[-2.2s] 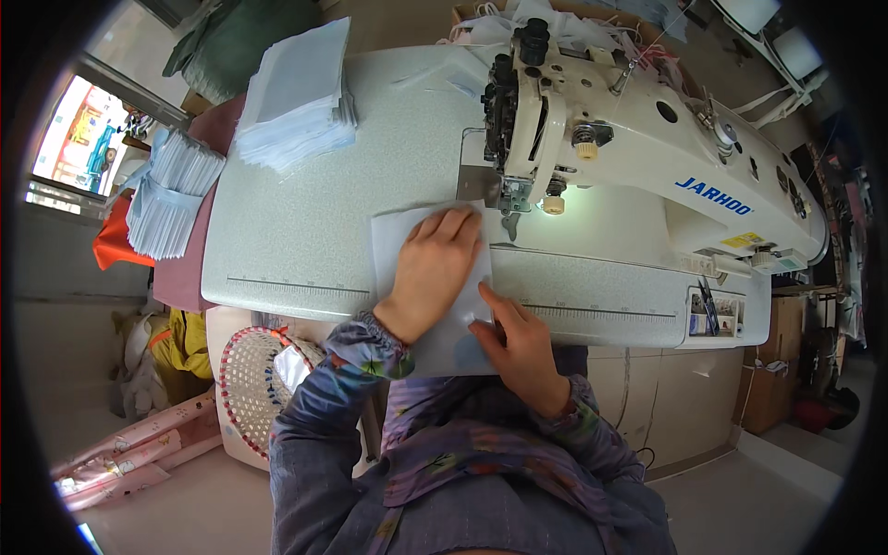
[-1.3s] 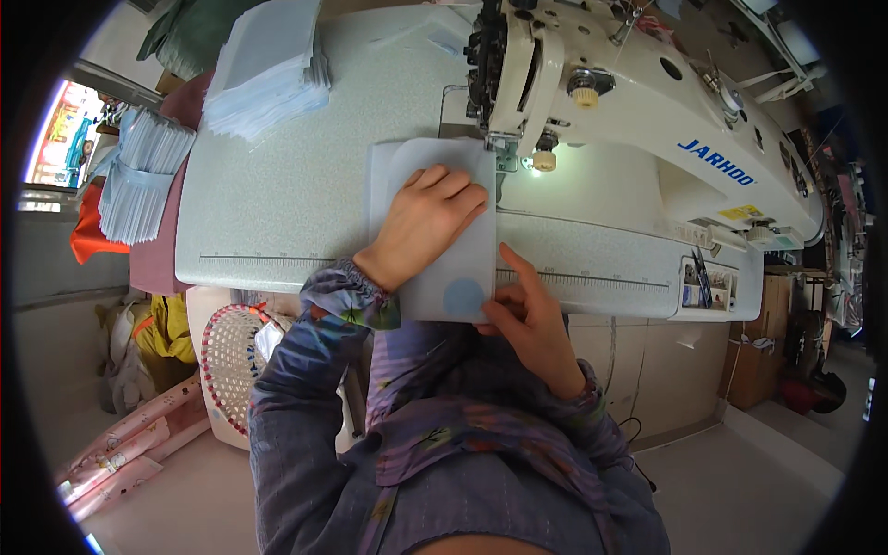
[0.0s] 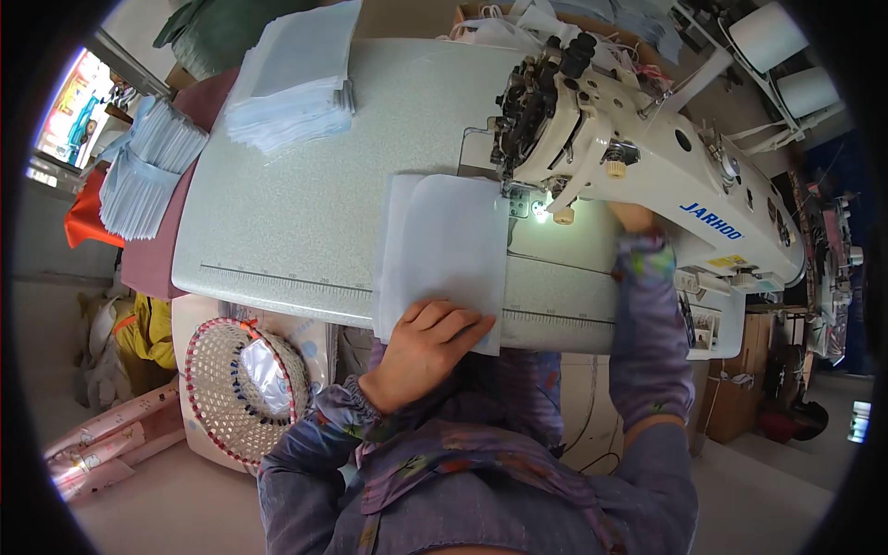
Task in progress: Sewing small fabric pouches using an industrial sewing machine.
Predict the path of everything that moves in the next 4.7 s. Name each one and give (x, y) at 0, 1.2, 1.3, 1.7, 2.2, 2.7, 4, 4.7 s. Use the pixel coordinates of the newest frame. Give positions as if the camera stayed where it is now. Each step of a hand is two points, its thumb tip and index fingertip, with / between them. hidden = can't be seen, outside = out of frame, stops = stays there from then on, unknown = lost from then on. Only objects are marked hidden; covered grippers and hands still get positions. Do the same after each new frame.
pale blue fabric pouch with blue circle: (441, 261) (446, 171) (446, 168) (449, 142) (447, 133) (424, 248) (424, 165) (451, 270)
left hand: (459, 347)/(489, 320) (452, 256)/(481, 242) (451, 250)/(480, 237) (455, 219)/(483, 208) (470, 170)/(485, 162) (457, 255)/(463, 211) (445, 199)/(478, 205) (474, 266)/(489, 229)
right hand: (599, 204)/(600, 192) (528, 252)/(502, 222) (528, 253)/(502, 223) (529, 255)/(504, 226) (525, 252)/(501, 223) (530, 250)/(507, 215) (524, 253)/(501, 227) (523, 247)/(501, 214)

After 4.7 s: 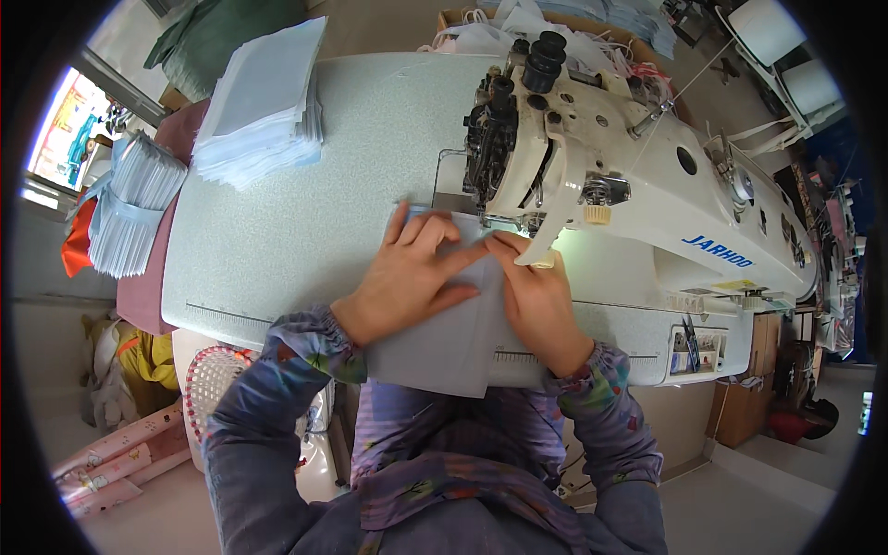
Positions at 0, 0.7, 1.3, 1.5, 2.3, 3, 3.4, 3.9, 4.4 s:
pale blue fabric pouch with blue circle: (436, 302) (437, 273) (440, 260) (441, 236) (407, 195) (400, 199) (398, 161) (400, 177) (172, 282)
left hand: (461, 297)/(477, 256) (402, 281)/(414, 256) (406, 335)/(424, 322) (404, 303)/(423, 297) (418, 260)/(449, 249) (438, 259)/(466, 247) (448, 217)/(462, 210) (335, 206)/(339, 176) (168, 318)/(158, 307)
right hand: (513, 276)/(488, 241) (487, 295)/(490, 252) (476, 309)/(483, 255) (475, 308)/(480, 254) (480, 294)/(479, 250) (512, 277)/(484, 249) (512, 278)/(489, 247) (518, 268)/(503, 241) (407, 295)/(407, 241)

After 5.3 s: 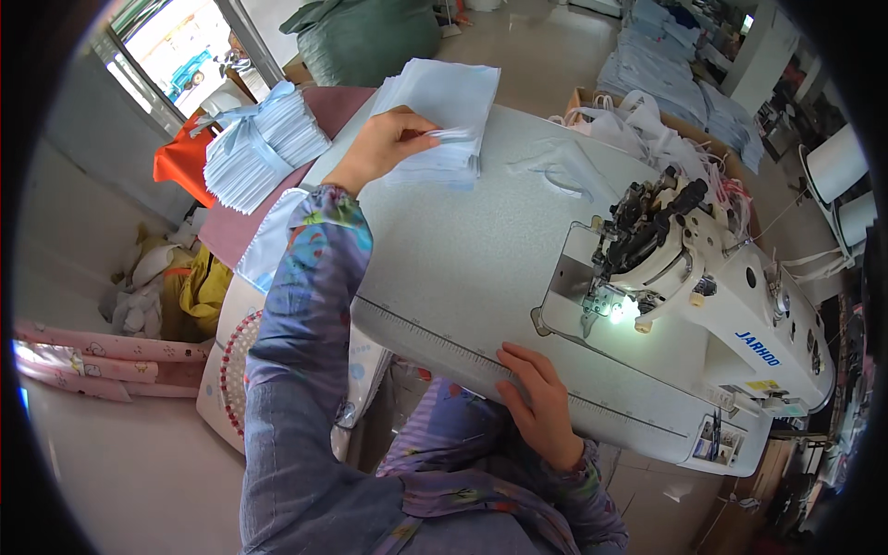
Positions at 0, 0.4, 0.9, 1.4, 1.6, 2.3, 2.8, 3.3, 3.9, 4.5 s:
pale blue fabric pouch: (444, 100) (439, 101) (506, 335) (505, 352) (502, 354) (502, 354) (526, 347) (523, 346) (528, 328) (529, 330)
left hand: (434, 143)/(430, 131) (427, 135)/(418, 130) (490, 410)/(512, 389) (541, 292)/(540, 272) (531, 296)/(521, 283) (533, 294)/(538, 279) (567, 337)/(584, 304) (565, 332)/(584, 301) (528, 370)/(546, 355) (510, 417)/(545, 394)
right hand: (501, 386)/(501, 354) (500, 385)/(499, 356) (546, 377)/(554, 339) (534, 390)/(550, 352) (532, 390)/(549, 353) (532, 387)/(546, 355) (548, 385)/(565, 356) (544, 383)/(562, 352) (538, 419)/(560, 375) (543, 422)/(559, 380)

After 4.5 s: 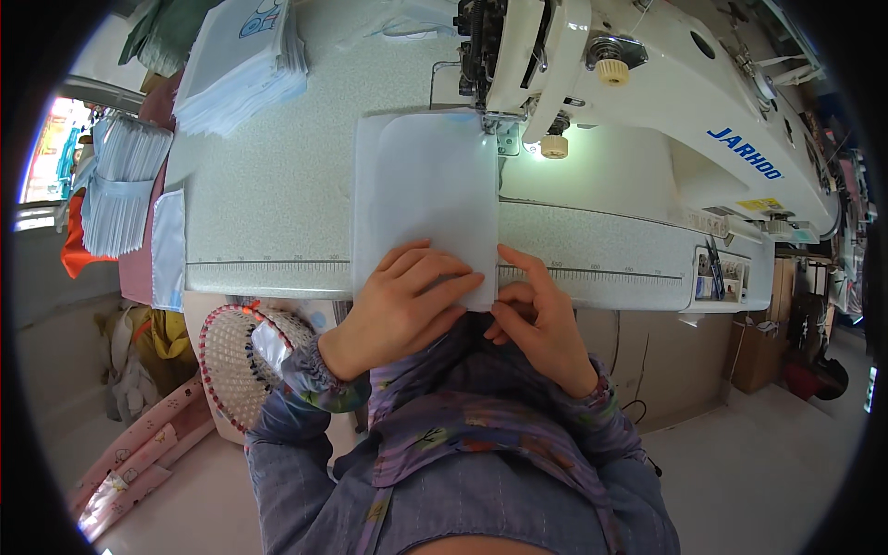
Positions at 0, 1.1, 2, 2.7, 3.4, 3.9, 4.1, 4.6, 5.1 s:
pale blue fabric pouch: (426, 208) (420, 207) (427, 207) (421, 113) (418, 72) (406, 207) (407, 195) (397, 137) (398, 110)
left hand: (451, 316)/(477, 277) (436, 305)/(469, 279) (449, 311)/(479, 284) (442, 202)/(467, 185) (443, 107)/(460, 103) (450, 220)/(468, 178) (452, 232)/(470, 188) (432, 175)/(467, 166) (434, 140)/(468, 139)
right hand: (494, 308)/(496, 252) (557, 133)/(559, 110) (535, 190)/(497, 154) (535, 196)/(496, 163) (530, 198)/(492, 162) (531, 203)/(493, 166) (533, 211)/(494, 180) (532, 206)/(495, 173) (531, 198)/(495, 163)

